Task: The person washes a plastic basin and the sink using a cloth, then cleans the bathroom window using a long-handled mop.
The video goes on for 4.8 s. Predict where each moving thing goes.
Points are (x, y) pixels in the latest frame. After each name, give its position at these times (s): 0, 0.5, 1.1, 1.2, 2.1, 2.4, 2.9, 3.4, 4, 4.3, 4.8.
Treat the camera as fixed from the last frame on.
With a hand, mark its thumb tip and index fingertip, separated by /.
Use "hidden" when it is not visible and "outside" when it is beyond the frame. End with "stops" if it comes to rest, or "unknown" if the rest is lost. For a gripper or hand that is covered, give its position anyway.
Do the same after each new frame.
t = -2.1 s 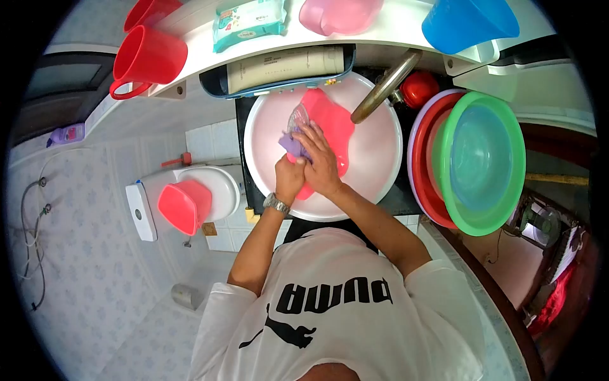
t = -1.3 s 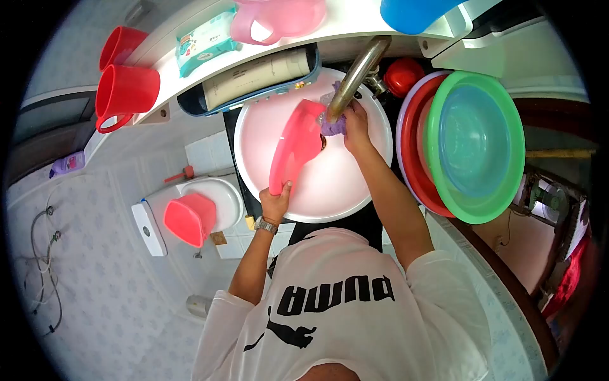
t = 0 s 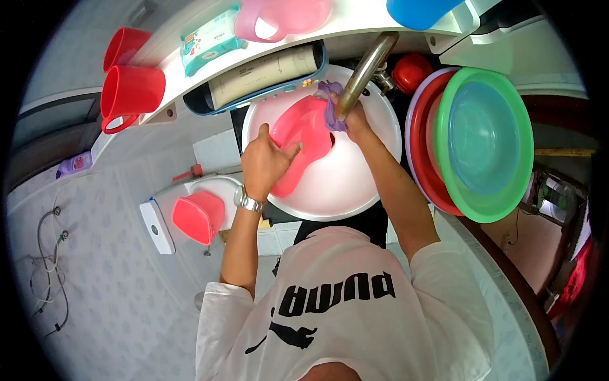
pink plastic lid: (301, 138) (322, 129) (313, 142) (311, 144) (295, 156) (294, 154) (308, 132) (302, 149) (305, 156) (300, 148) (292, 157)
purple cloth: (332, 107) (342, 97) (332, 102) (329, 102) (285, 127) (297, 122) (294, 156) (317, 107) (328, 127) (327, 110) (286, 152)
left hand: (295, 146)/(267, 133) (316, 159)/(304, 169) (314, 173)/(302, 182) (304, 182)/(296, 188) (286, 162)/(276, 158) (284, 172)/(278, 168) (292, 180)/(288, 177) (294, 180)/(289, 177) (297, 182)/(291, 183) (293, 177)/(287, 174) (275, 170)/(274, 162)
right hand: (333, 96)/(327, 89) (336, 92)/(329, 90) (326, 102)/(320, 100) (323, 104)/(315, 101) (283, 141)/(280, 122) (298, 129)/(292, 120) (269, 175)/(265, 158) (312, 112)/(314, 107) (315, 114)/(317, 110) (316, 102)/(313, 97) (281, 168)/(279, 141)

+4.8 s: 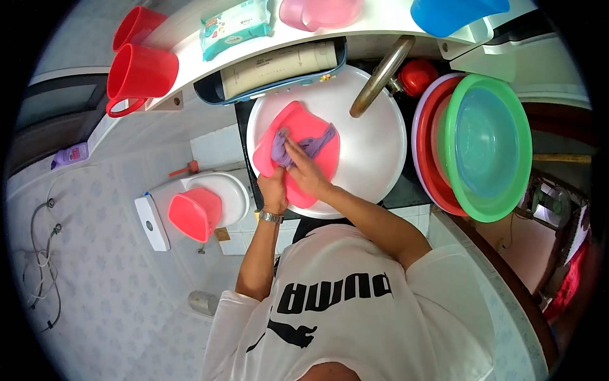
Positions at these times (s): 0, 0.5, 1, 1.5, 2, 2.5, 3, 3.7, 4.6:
pink plastic lid: (300, 152) (295, 158) (295, 158) (300, 150) (310, 141) (319, 142) (293, 156) (297, 147) (297, 152)
purple cloth: (295, 147) (320, 125) (309, 124) (296, 179) (354, 129) (307, 148) (329, 170) (330, 147) (322, 131)
left hand: (282, 165)/(280, 157) (282, 169)/(277, 161) (283, 169)/(281, 161) (280, 166)/(276, 158) (299, 178)/(295, 176) (302, 178)/(298, 177) (269, 175)/(257, 173) (282, 170)/(283, 161) (282, 178)/(282, 169)
right hand: (289, 163)/(289, 136) (319, 129)/(323, 125) (315, 123)/(317, 119) (299, 188)/(299, 169) (358, 111)/(350, 113) (310, 158)/(310, 143) (327, 170)/(334, 165) (325, 133)/(329, 116) (327, 141)/(322, 127)

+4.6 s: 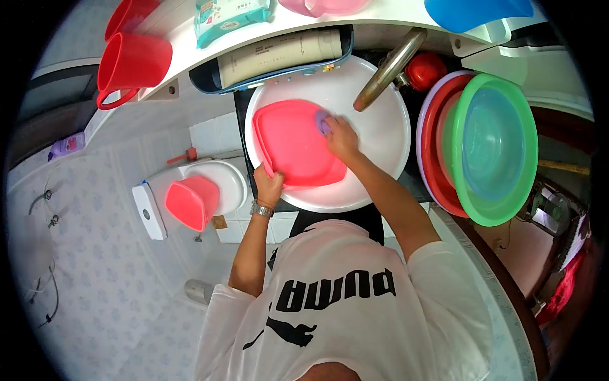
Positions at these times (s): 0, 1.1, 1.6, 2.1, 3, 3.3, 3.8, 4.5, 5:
pink plastic lid: (297, 143) (294, 141) (306, 139) (294, 140) (301, 149) (301, 149) (302, 148) (291, 146) (321, 149)
purple cloth: (324, 122) (328, 138) (273, 141) (322, 168) (326, 166) (353, 145) (271, 102) (327, 157) (381, 131)
left hand: (281, 170)/(281, 160) (275, 164)/(278, 159) (278, 161)/(279, 155) (271, 162)/(273, 161) (263, 152)/(271, 155) (269, 164)/(273, 160) (283, 166)/(283, 154) (265, 156)/(269, 153) (268, 129)/(281, 133)
right hand: (328, 132)/(324, 118) (333, 143)/(334, 120) (283, 146)/(272, 129) (333, 165)/(325, 154) (332, 171)/(322, 158) (357, 137)/(357, 128) (286, 116)/(276, 103) (329, 151)/(323, 145) (387, 142)/(387, 127)

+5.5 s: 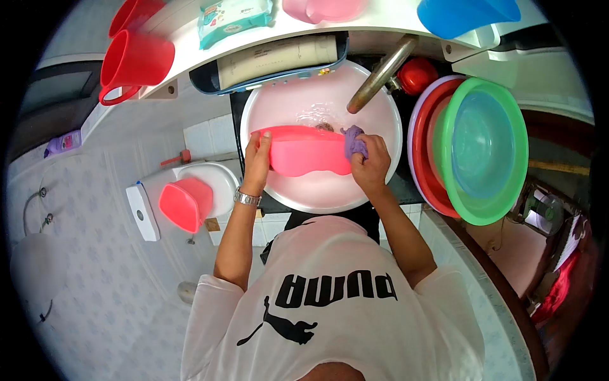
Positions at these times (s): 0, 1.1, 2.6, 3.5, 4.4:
pink plastic lid: (306, 150) (302, 138) (284, 143) (285, 140) (287, 133)
purple cloth: (355, 142) (339, 115) (298, 124) (308, 148) (297, 156)
left hand: (263, 135)/(262, 130) (291, 140)/(290, 141) (253, 137)/(269, 137) stops
right hand: (361, 152)/(360, 139) (345, 112)/(344, 102) (304, 123)/(299, 113) (303, 173)/(312, 170) (289, 181)/(298, 171)

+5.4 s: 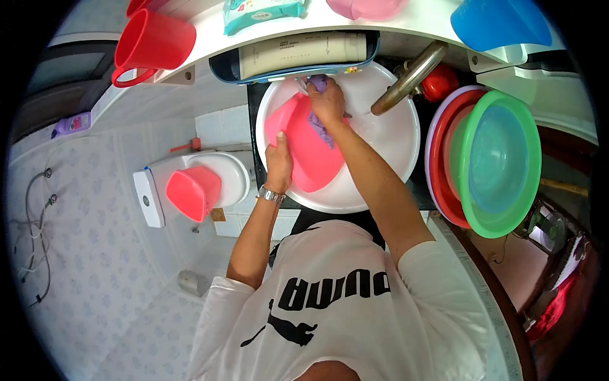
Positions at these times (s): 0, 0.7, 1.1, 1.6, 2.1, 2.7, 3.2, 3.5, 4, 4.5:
pink plastic lid: (307, 143) (305, 138) (302, 132) (295, 128) (311, 137) (306, 147) (290, 157) (288, 159) (283, 165) (243, 185)
purple cloth: (319, 105) (308, 123) (353, 129) (321, 133) (302, 103) (376, 127) (381, 121) (379, 120) (374, 120) (361, 160)
left hand: (278, 130)/(293, 146) (272, 132)/(289, 146) (282, 119)/(294, 136) (286, 117)/(300, 127) (274, 115)/(308, 110) (284, 143)/(289, 138) (273, 153)/(278, 148) (273, 158)/(275, 151) (273, 165)/(274, 158) (231, 197)/(236, 186)
right hand: (312, 84)/(324, 80) (295, 144)/(301, 135) (353, 141)/(361, 137) (316, 140)/(315, 128) (304, 114)/(312, 100) (382, 127)/(398, 116) (396, 96)/(410, 98) (391, 92)/(406, 98) (385, 102)/(398, 101) (363, 164)/(373, 156)

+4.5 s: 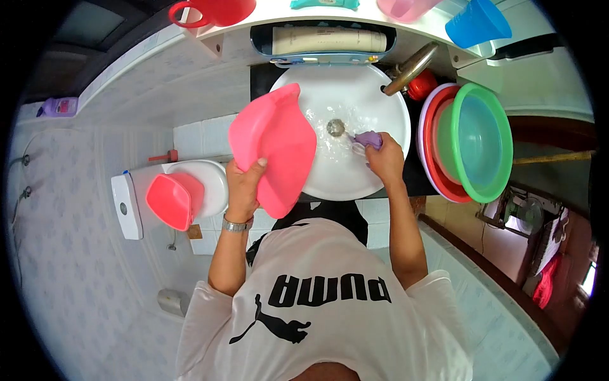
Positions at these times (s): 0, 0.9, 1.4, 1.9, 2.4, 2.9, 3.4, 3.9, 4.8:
pink plastic lid: (275, 148) (293, 155) (290, 162) (255, 168) (232, 169) (239, 151) (224, 180) (188, 203) (195, 151)
purple cloth: (368, 141) (340, 152) (335, 153) (333, 158) (326, 168) (332, 166) (326, 159) (307, 158) hidden
left hand: (263, 158)/(265, 151) (271, 173)/(265, 161) (267, 181)/(261, 167) (228, 184)/(232, 168) (206, 184)/(209, 166) (254, 190)/(253, 182) (232, 194)/(233, 188) (178, 212)/(184, 197) (189, 217)/(193, 220)
right hand: (371, 144)/(378, 138) (338, 149)/(341, 136) (333, 148)/(335, 137) (334, 163)/(336, 155) (325, 169)/(333, 163) (327, 163)/(335, 157) (326, 164)/(333, 148) (302, 154)/(309, 136) (214, 176)/(218, 160)

